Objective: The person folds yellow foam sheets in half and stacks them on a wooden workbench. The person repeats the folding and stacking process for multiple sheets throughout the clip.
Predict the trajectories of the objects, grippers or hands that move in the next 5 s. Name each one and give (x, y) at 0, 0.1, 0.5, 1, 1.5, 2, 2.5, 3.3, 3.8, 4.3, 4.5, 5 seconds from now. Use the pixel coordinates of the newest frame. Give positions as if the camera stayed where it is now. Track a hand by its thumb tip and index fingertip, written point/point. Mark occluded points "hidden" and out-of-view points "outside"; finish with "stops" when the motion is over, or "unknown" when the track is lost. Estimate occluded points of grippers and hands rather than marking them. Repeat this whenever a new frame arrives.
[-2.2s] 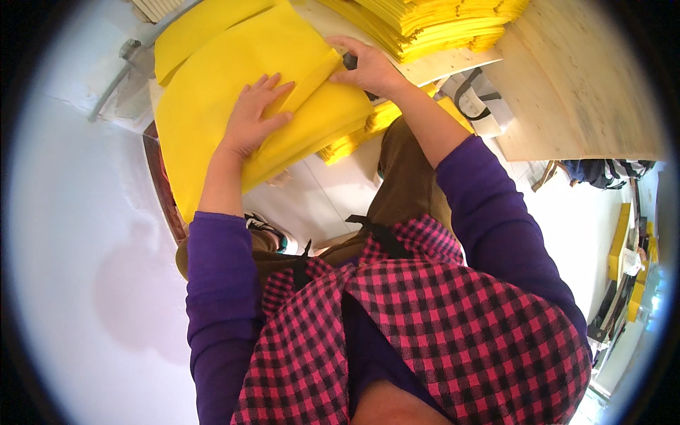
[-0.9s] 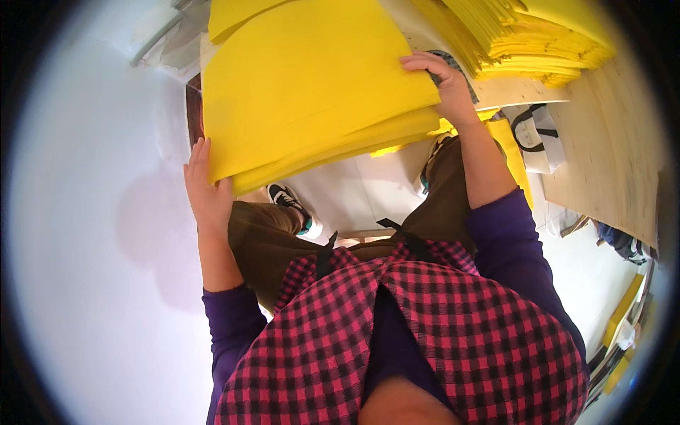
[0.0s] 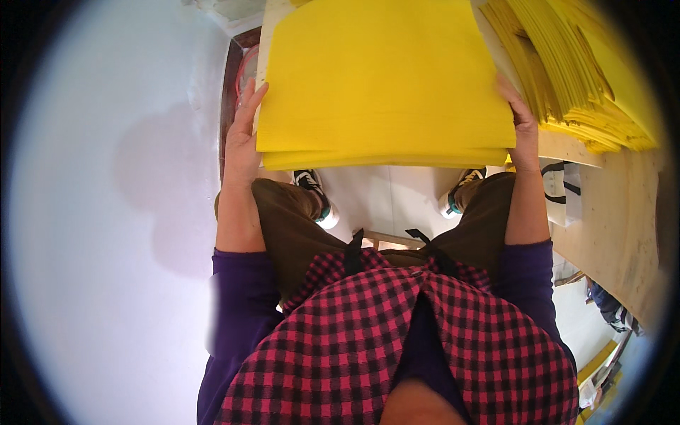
yellow foam sheet: (380, 72) (381, 73) (383, 65) (383, 54) stops
left hand: (277, 118)/(264, 85) (277, 118)/(272, 91) (272, 116)/(277, 101) (266, 95)/(268, 84) (263, 87)/(267, 81) (263, 82)/(267, 77) (259, 85)/(261, 78) (257, 90)/(265, 91) (266, 87)/(272, 96) (268, 86)/(272, 95) stops
right hand: (488, 112)/(493, 85) (488, 113)/(489, 93) (491, 108)/(488, 96) (488, 90)/(484, 85) (489, 81)/(484, 81) (494, 77)/(490, 79) (498, 76)/(494, 77) (495, 81)/(493, 84) (488, 80)/(490, 83) (484, 79)/(492, 85) (487, 78)/(493, 81) (374, 97)/(385, 55)

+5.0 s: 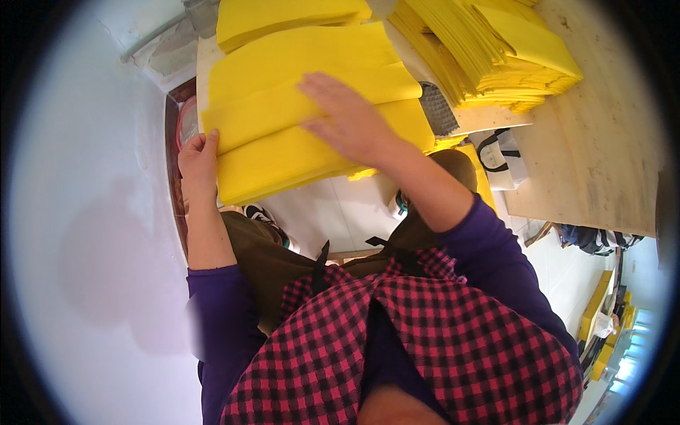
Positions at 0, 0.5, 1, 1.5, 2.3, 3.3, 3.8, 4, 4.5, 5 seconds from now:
left hand: (213, 129)/(217, 140) (215, 132)/(217, 142) (216, 133)/(217, 143) (205, 130)/(199, 124) (293, 114)/(268, 93) (273, 120)/(250, 98) (211, 139)/(191, 123) (193, 151)/(193, 143) (214, 144)/(232, 136) (200, 132)/(209, 128)
right hand: (304, 122)/(307, 83) (256, 144)/(265, 103) (328, 114)/(347, 80) unknown

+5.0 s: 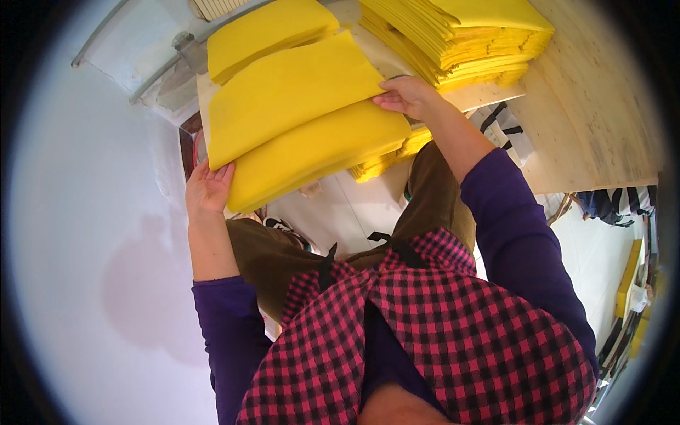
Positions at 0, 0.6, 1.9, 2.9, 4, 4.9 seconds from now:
left hand: (205, 158)/(213, 153) (199, 141)/(202, 139) (210, 118)/(211, 112) (209, 128)/(207, 122) (251, 108)/(245, 94) (261, 121)/(254, 104)
right hand: (380, 81)/(376, 86) (375, 76)/(378, 85) (354, 56)/(359, 57) (362, 60)/(359, 58) (364, 68)/(362, 68) (382, 40)/(369, 48)

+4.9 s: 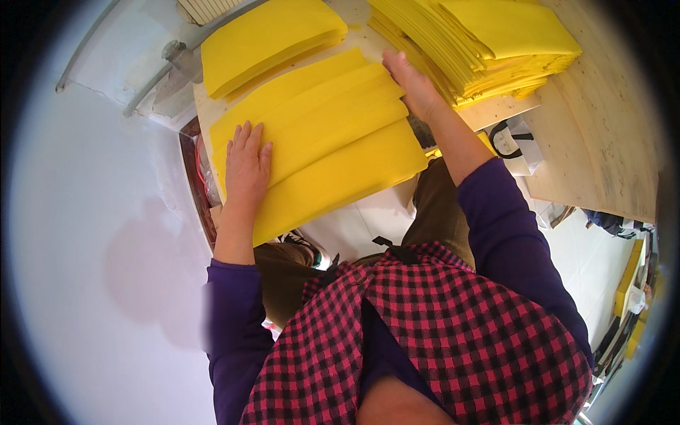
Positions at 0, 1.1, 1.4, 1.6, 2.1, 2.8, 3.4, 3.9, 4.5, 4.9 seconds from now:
yellow foam sheet: (310, 115) (298, 120) (300, 122) (299, 118) (300, 118) (297, 119) (297, 119) (296, 122) (293, 129) (292, 136)
left hand: (268, 145)/(258, 125) (271, 146)/(262, 126) (272, 146)/(262, 126) (272, 146)/(263, 127) (273, 145)/(264, 126) (303, 115)/(276, 100) (244, 149)/(216, 145) (203, 183)/(187, 177) (220, 234)/(208, 220) (222, 233)/(210, 220)
right hand: (398, 53)/(381, 57) (328, 92)/(334, 63) (283, 128)/(293, 91) (288, 133)/(299, 96) (331, 108)/(351, 76) (332, 110)/(351, 76) (338, 107)/(355, 76) (345, 79)/(346, 61) (285, 111)/(282, 98) (283, 118)/(282, 106)

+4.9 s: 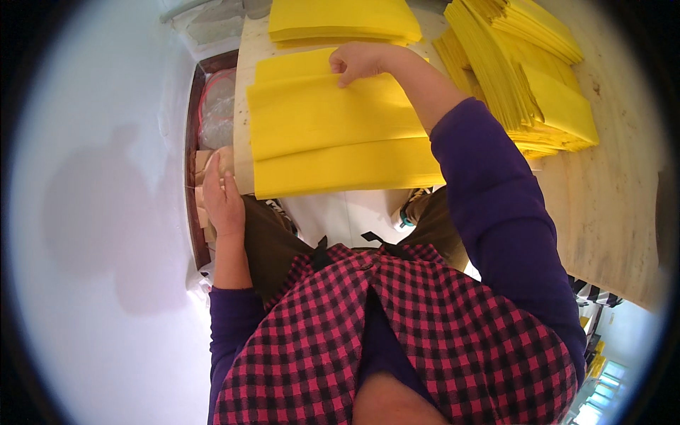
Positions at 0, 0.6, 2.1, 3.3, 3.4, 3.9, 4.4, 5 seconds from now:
yellow foam sheet: (340, 106) (395, 65) (376, 125) (374, 127) (373, 128) (372, 129) (371, 132) (366, 134)
left hand: (227, 173)/(218, 155) (226, 173)/(220, 154) (357, 77)/(356, 56) (359, 81)/(361, 63) (360, 81)/(361, 62) (362, 79)/(361, 59) (396, 85)/(399, 73) (403, 83)/(408, 71)
right hand: (341, 86)/(344, 75) (430, 14)/(413, 13) (401, 119)/(417, 97) (393, 105)/(407, 82) (392, 103)/(407, 82) unknown

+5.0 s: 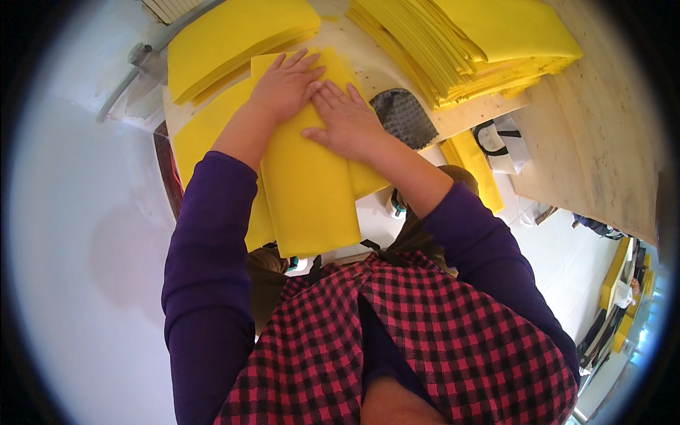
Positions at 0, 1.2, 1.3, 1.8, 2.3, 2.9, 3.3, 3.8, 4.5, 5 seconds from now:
yellow foam sheet: (304, 154) (304, 154) (304, 154) (308, 161) (306, 157) (308, 156) (305, 156) (318, 163) (324, 160) (344, 157)
left hand: (317, 83)/(320, 66) (316, 80)/(313, 57) (316, 79)/(313, 57) (316, 79)/(313, 56) (311, 68)/(307, 49) (341, 119)/(337, 83) (295, 66)/(282, 42) (240, 235)/(251, 229) (335, 241)/(339, 235) (344, 248)/(352, 243)

